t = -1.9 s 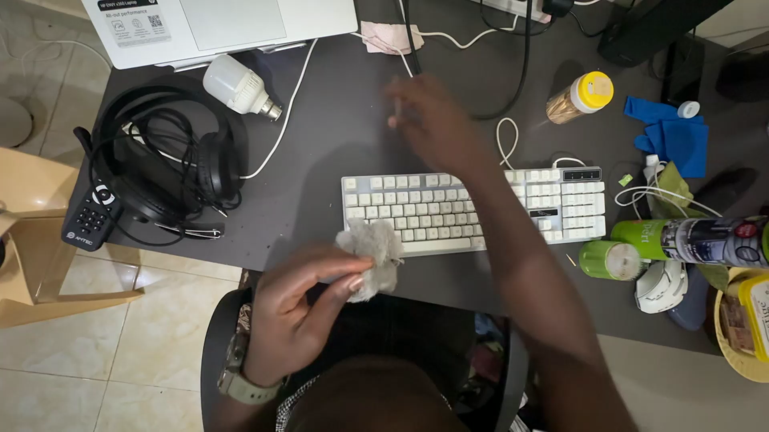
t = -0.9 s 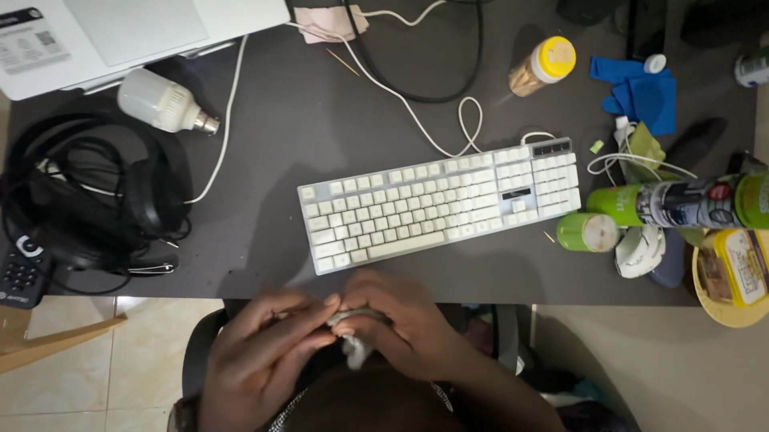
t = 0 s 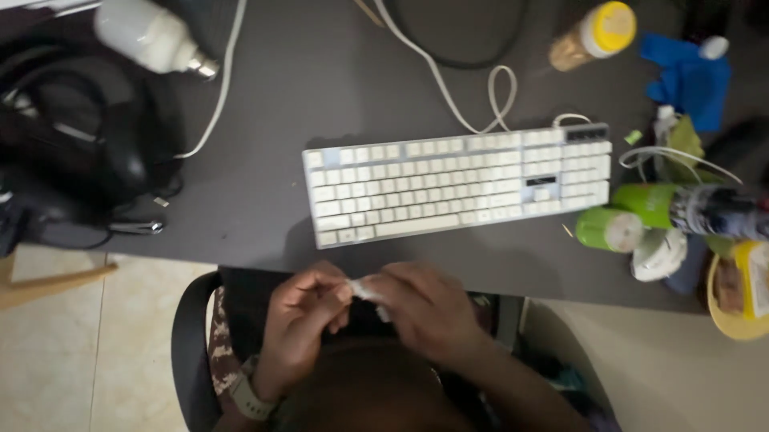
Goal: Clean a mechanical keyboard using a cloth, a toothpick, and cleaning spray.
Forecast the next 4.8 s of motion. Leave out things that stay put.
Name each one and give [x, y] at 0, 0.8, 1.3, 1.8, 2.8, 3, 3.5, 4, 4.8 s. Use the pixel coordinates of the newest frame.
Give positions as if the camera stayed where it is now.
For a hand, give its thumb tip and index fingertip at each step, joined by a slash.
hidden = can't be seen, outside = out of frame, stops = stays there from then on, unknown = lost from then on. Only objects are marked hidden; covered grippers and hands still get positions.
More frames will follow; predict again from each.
white-grey cleaning cloth: [367, 294] [321, 245] hidden hidden [542, 260] [524, 258] [400, 278] [353, 289] [567, 245]
left hand: [343, 291]/[348, 292] [339, 254]/[320, 188] [344, 258]/[331, 196] [349, 256]/[321, 187] [353, 259]/[338, 190] [354, 256]/[336, 190] [354, 259]/[339, 198] [342, 273]/[335, 197] [348, 264]/[338, 207]
right hand: [392, 299]/[372, 286] [349, 262]/[331, 239] [429, 261]/[404, 232] [522, 254]/[507, 231] [535, 246]/[540, 232] [522, 245]/[526, 232] [395, 272]/[394, 250] [348, 278]/[346, 260] [562, 209]/[573, 194]

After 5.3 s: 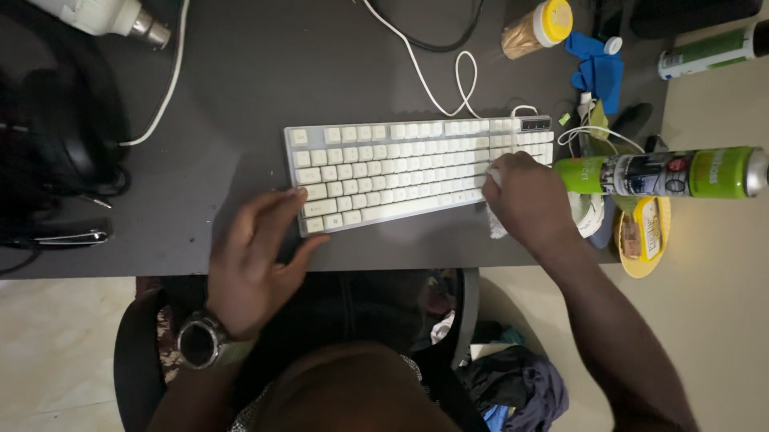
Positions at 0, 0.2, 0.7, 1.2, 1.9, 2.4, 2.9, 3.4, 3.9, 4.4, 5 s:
white-grey cleaning cloth: [494, 204] [495, 207] [475, 206] [444, 207] [297, 192] [313, 189] hidden hidden hidden hidden [521, 206]
white mechanical keyboard: [423, 169] [423, 173] [417, 176] [417, 181] [410, 189] [402, 189] [415, 185] [420, 185] stops
left hand: [321, 243]/[301, 195] [321, 241]/[303, 197] [325, 247]/[307, 206] [333, 247]/[311, 217] [324, 247]/[307, 219] [304, 244]/[302, 218] [315, 236]/[311, 216] [322, 235]/[313, 212] [322, 232]/[312, 210] [326, 228]/[315, 211] [327, 229]/[312, 215]
right hand: [487, 181]/[498, 175] [491, 187]/[502, 184] [464, 197]/[473, 186] [442, 220]/[448, 206] [288, 191]/[277, 166] [307, 197]/[300, 177] [329, 211]/[320, 191] [396, 215]/[374, 191] [478, 223]/[457, 200] [499, 232]/[481, 208] [509, 209]/[509, 190]

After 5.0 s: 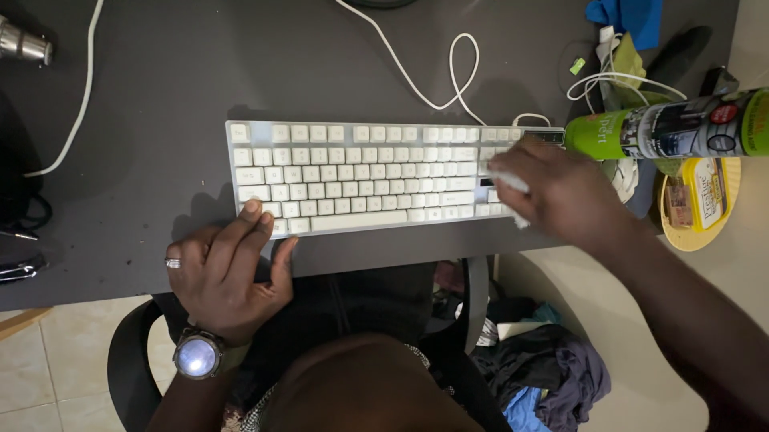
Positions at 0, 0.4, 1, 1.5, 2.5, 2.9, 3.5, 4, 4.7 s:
white-grey cleaning cloth: [511, 186] [482, 167] hidden hidden hidden hidden [491, 162] [500, 224] [480, 154]
white mechanical keyboard: [396, 176] [394, 173] [381, 168] [347, 180] [367, 178] [381, 171] [398, 174] stops
left hand: [287, 233]/[266, 220] [286, 235]/[268, 218] [282, 236]/[265, 217] [271, 243]/[256, 220] [290, 242]/[261, 218] [292, 234]/[261, 215] [300, 235]/[266, 222] stops
right hand: [498, 189]/[496, 167] [486, 176]/[484, 160] [442, 176]/[437, 157] [273, 186]/[263, 167] [269, 173]/[256, 153] [419, 167]/[400, 145] [488, 175]/[481, 155] [484, 214]/[480, 200] [467, 137]/[470, 120]

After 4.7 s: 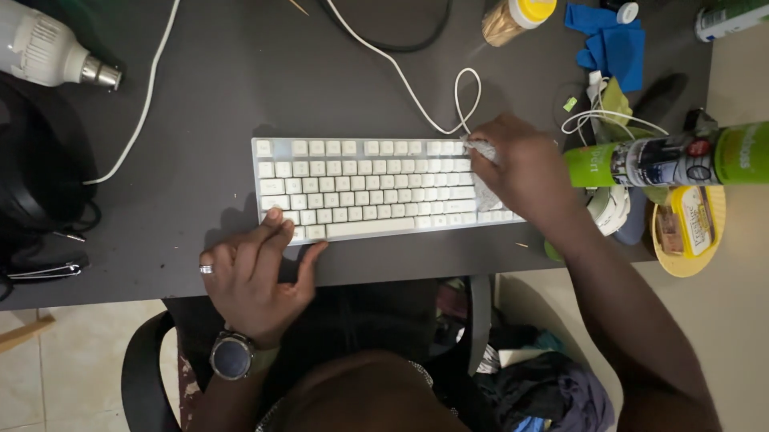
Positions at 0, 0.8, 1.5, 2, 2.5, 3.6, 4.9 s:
white-grey cleaning cloth: [483, 170] [496, 168] [498, 180] [471, 172] [477, 183] [446, 181] [418, 167]
right hand: [471, 155]/[473, 141] [477, 150]/[480, 133] [478, 163]/[476, 149] [456, 157]/[457, 139] [463, 166]/[466, 147] [429, 171]/[424, 157] [404, 149]/[406, 130]

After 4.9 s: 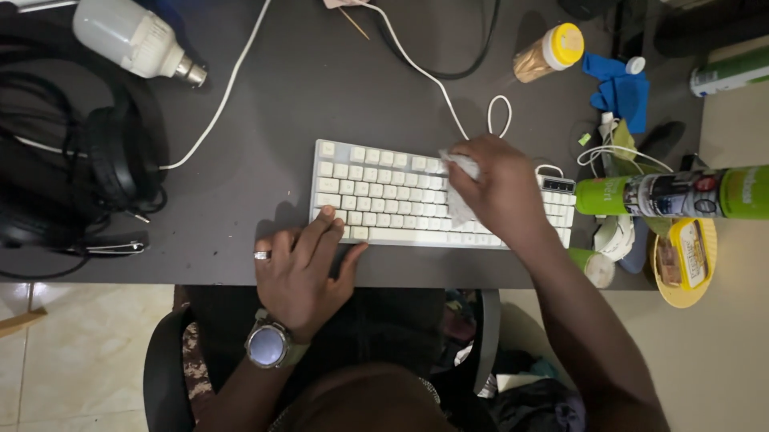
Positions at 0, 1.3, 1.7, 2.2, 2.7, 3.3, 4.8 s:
white-grey cleaning cloth: [460, 186] [454, 186] [406, 187] [396, 175] [397, 175] [379, 185] [348, 155]
right hand: [448, 169]/[452, 152] [439, 167]/[440, 150] [391, 171]/[391, 153] [380, 156]/[380, 140] [379, 155]/[383, 137] [361, 163]/[364, 147] [339, 155]/[336, 141]

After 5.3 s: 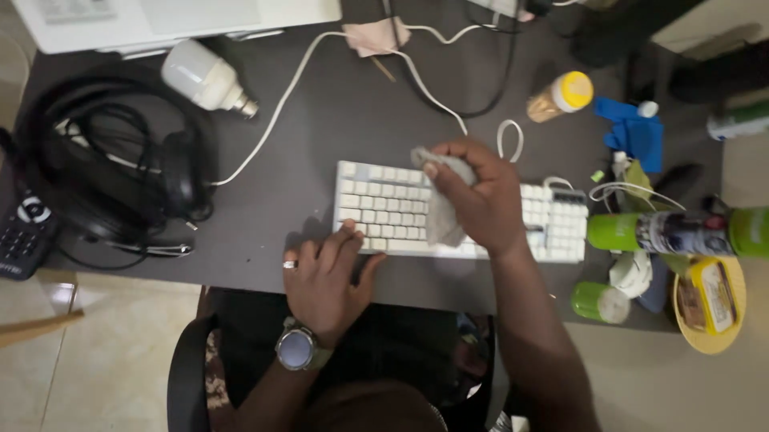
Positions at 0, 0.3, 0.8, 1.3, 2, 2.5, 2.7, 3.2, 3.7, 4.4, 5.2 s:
white-grey cleaning cloth: [443, 198] [470, 263] [418, 354] [396, 363] [388, 339] [435, 320] [466, 312] [557, 224] [536, 220] [555, 221] [560, 225]
white mechanical keyboard: [460, 215] [457, 199] stops
left hand: [379, 255]/[359, 235] [378, 248]/[357, 227] [382, 329]/[385, 311] [350, 324]/[350, 328] [341, 316]/[354, 338] [397, 304]/[394, 308] [426, 300]/[426, 288] [506, 301]/[511, 278] [505, 297]/[505, 265] [511, 299]/[508, 259] [516, 301]/[511, 257]
right hand: [431, 169]/[434, 158] [477, 222]/[466, 210] [404, 332]/[395, 314] [381, 347]/[376, 328] [394, 339]/[393, 320] [442, 316]/[444, 295] [473, 307]/[473, 285] [552, 203]/[560, 194] [530, 204]/[539, 195] [549, 201]/[559, 192] [553, 207]/[561, 195]

